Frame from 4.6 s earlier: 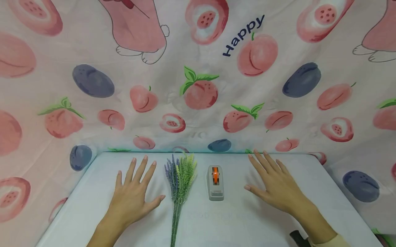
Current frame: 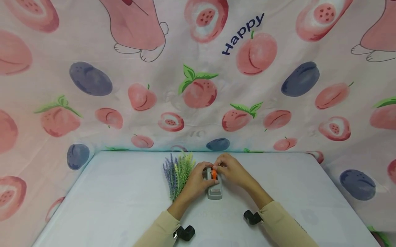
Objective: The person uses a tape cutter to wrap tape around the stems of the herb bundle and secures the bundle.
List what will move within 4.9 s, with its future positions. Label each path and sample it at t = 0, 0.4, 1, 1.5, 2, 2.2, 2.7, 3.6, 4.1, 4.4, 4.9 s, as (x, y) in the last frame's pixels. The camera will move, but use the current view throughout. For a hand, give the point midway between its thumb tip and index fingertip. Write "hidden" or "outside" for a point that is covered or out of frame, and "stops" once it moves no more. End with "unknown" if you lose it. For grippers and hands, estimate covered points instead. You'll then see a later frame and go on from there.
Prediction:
right hand: (215, 168) (216, 168) (215, 167) (214, 170) (217, 173) (217, 172) (218, 174) (220, 182) (221, 185) (221, 186) (222, 188)

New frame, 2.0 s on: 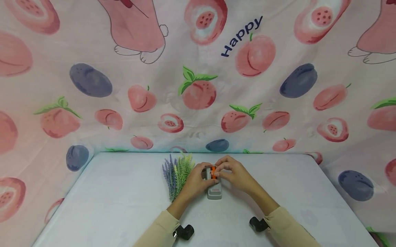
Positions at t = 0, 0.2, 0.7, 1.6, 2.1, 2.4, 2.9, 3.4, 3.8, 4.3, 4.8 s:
strip of clear tape: hidden hidden hidden (216, 180) (217, 183) (217, 183) (217, 183) (217, 187) (217, 189) (217, 194) (216, 192)
right hand: (216, 174) (216, 173) (217, 175) (220, 183) (221, 185) (221, 187) (221, 189) (222, 197) (222, 200) (222, 206) (220, 205)

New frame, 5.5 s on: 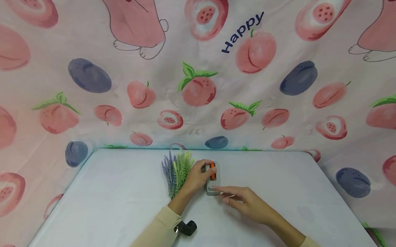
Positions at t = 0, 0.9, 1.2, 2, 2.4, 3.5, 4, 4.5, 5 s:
strip of clear tape: (215, 189) (217, 189) (217, 190) (215, 191) (215, 192) (216, 197) (217, 200) stops

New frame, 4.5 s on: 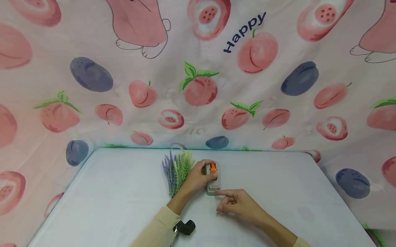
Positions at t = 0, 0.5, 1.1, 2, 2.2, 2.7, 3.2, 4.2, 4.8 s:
left hand: (217, 167) (216, 168) (216, 168) (216, 169) (216, 169) (215, 167) (211, 164) (186, 177) (175, 191)
right hand: (218, 199) (218, 199) (217, 198) (212, 207) (213, 208) (215, 207) (214, 205) stops

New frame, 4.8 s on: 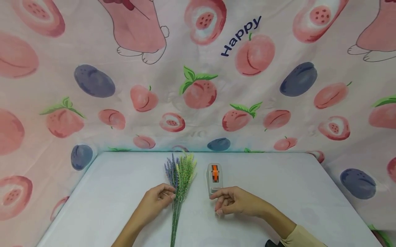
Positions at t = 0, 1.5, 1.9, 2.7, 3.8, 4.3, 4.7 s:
purple and green artificial herb bundle: (179, 188) (180, 189) (179, 189) (179, 173) (202, 162) (205, 164) (202, 162)
strip of clear tape: (214, 205) (212, 206) (208, 204) (211, 181) (206, 208) stops
left hand: (177, 193) (180, 207) (179, 207) (181, 187) (202, 186) stops
right hand: (215, 204) (213, 205) (208, 203) (212, 180) (207, 214) stops

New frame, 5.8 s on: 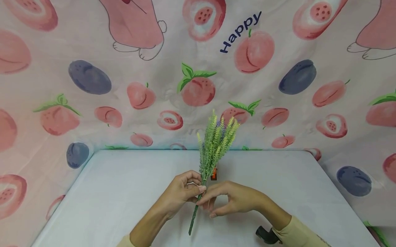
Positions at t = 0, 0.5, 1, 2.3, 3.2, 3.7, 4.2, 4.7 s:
purple and green artificial herb bundle: (209, 162) (204, 161) (203, 165) (204, 159) (200, 155) (198, 157) (201, 155) (195, 150)
strip of clear tape: (204, 207) (204, 203) (206, 204) (207, 199) (207, 192) stops
left hand: (206, 185) (204, 183) (205, 182) (206, 178) (203, 174) (201, 171) (200, 170) (204, 172)
right hand: (206, 210) (207, 207) (208, 206) (212, 206) (211, 191) (214, 192) (215, 193) (209, 192)

